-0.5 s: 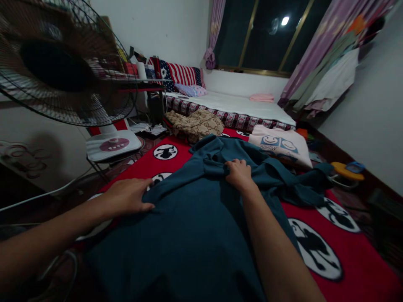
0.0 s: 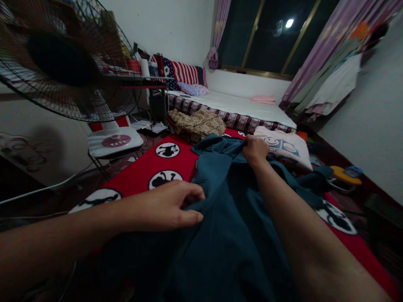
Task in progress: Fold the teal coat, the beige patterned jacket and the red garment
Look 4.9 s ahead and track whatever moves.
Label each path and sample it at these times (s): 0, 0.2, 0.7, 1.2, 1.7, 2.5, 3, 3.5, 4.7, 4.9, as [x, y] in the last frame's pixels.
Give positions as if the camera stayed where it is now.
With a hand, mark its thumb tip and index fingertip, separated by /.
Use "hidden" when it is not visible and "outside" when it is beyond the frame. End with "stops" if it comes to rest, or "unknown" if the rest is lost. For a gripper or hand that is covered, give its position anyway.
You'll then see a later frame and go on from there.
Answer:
teal coat: [230, 210] [234, 203] [235, 196] [236, 192] [233, 190] [228, 184] [229, 185] [227, 183] [230, 184] [232, 189]
left hand: [202, 217]/[202, 210] [240, 285]/[246, 250] [232, 181]/[228, 165] [234, 185]/[230, 171] [229, 176]/[231, 175] [215, 131]/[212, 128] [211, 146]/[211, 147] [213, 159]/[219, 159] [200, 145]/[203, 145] [213, 150]/[210, 149]
right hand: [248, 144]/[243, 141] [247, 157]/[242, 155] [256, 164]/[248, 162] [229, 139]/[233, 136] [241, 148]/[239, 148] [226, 143]/[231, 139] [224, 141]/[232, 139] [227, 137]/[230, 134] [228, 146]/[227, 144] [245, 158]/[237, 152]

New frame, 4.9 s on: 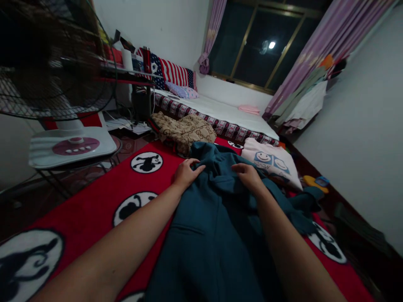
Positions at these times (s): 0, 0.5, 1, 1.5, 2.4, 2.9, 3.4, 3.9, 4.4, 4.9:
teal coat: [224, 214] [225, 223] [230, 215] [234, 212] [223, 205] [216, 211] [218, 240] [223, 266] [227, 268] [231, 296]
left hand: [203, 166]/[199, 163] [198, 162]/[197, 164] [190, 156]/[194, 162] [221, 150]/[213, 144] [210, 141]/[211, 141] [214, 164]/[215, 165] [188, 225]/[210, 221] [183, 275]/[205, 261] [199, 182]/[204, 181] outside
right hand: [238, 176]/[229, 169] [267, 183]/[268, 183] [196, 211]/[197, 191] [214, 199]/[207, 191] [233, 190]/[229, 184] [231, 195]/[224, 186] [232, 191]/[228, 186] [241, 241]/[224, 212] [232, 179]/[226, 175] [229, 280]/[199, 264]

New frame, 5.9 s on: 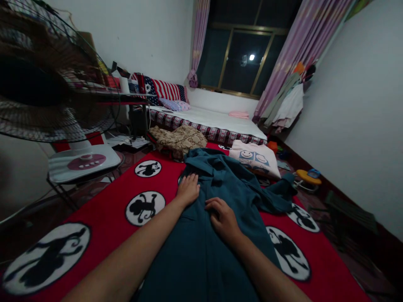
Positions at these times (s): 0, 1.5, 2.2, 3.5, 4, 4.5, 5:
teal coat: [211, 222] [211, 211] [219, 205] [226, 207] [223, 208] [221, 206] [218, 217]
left hand: [198, 184]/[200, 176] [180, 169]/[184, 169] [191, 172]/[197, 170] [214, 178]/[211, 171] [211, 181]/[209, 173] [197, 173]/[195, 164] [214, 189]/[215, 180]
right hand: [214, 214]/[206, 211] [199, 284]/[194, 286] [171, 257]/[171, 219] [172, 252]/[173, 218] [183, 228]/[177, 224] [185, 228]/[178, 225] [261, 182]/[262, 176]

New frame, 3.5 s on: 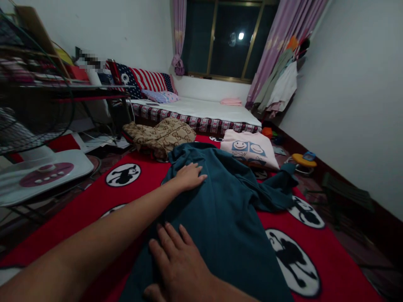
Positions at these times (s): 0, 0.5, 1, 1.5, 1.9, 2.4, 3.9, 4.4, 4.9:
teal coat: [217, 214] [214, 216] [211, 215] [210, 224] [209, 229] [208, 241] [205, 256] [189, 251] [192, 250]
left hand: [204, 178]/[200, 169] [200, 182]/[198, 171] [182, 175]/[179, 163] [203, 192]/[205, 180] [205, 189]/[206, 179] [215, 194]/[221, 191] [197, 191]/[204, 175] [182, 203]/[174, 203] [166, 204]/[171, 205]
right hand: [142, 297]/[148, 241] [158, 258]/[152, 251] [162, 256]/[152, 253] [257, 180]/[258, 172] [270, 192]/[270, 188] [265, 142]/[261, 142] outside/[284, 291] outside/[197, 276] outside

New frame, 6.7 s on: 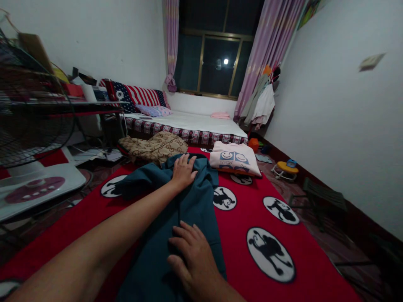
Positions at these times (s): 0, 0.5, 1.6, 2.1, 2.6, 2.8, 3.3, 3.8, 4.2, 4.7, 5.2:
teal coat: [179, 218] [185, 215] [178, 261] [179, 266] [180, 270] [176, 265] [172, 257] [182, 215] stops
left hand: [196, 171]/[196, 158] [197, 165]/[196, 162] [197, 209]/[207, 205] [202, 208]/[209, 211] [189, 217]/[206, 220] [174, 238]/[194, 240] [170, 243]/[177, 252] [215, 227]/[210, 211] [212, 226]/[211, 204] [206, 225]/[209, 225] [209, 225]/[211, 225]
right hand: [168, 260]/[166, 242] [173, 256]/[169, 249] [243, 280]/[235, 272] outside outside outside outside [215, 180]/[221, 176] [216, 168]/[217, 171] [206, 179]/[209, 176] [203, 157]/[204, 161]

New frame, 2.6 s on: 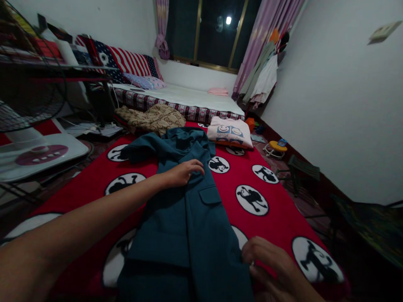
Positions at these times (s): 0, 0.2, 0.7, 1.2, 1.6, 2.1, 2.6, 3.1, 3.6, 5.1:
teal coat: [186, 206] [183, 203] [179, 197] [183, 177] [183, 177] [183, 176] [183, 175] [184, 174] [183, 180] [188, 192]
left hand: [190, 174]/[204, 177] [179, 189]/[195, 189] [176, 190]/[182, 196] [211, 183]/[207, 173] [209, 182]/[209, 167] [204, 182]/[207, 182] [207, 182]/[208, 182] [208, 183]/[210, 182] [210, 172]/[207, 174] [197, 199]/[201, 189]
right hand: [246, 265]/[245, 275] [239, 292]/[237, 287] [202, 239]/[200, 244] [212, 149]/[218, 147] [213, 140]/[214, 143] [203, 149]/[206, 147] [201, 129]/[202, 133] [199, 131]/[197, 129] [190, 157]/[190, 150] [212, 151]/[205, 154]

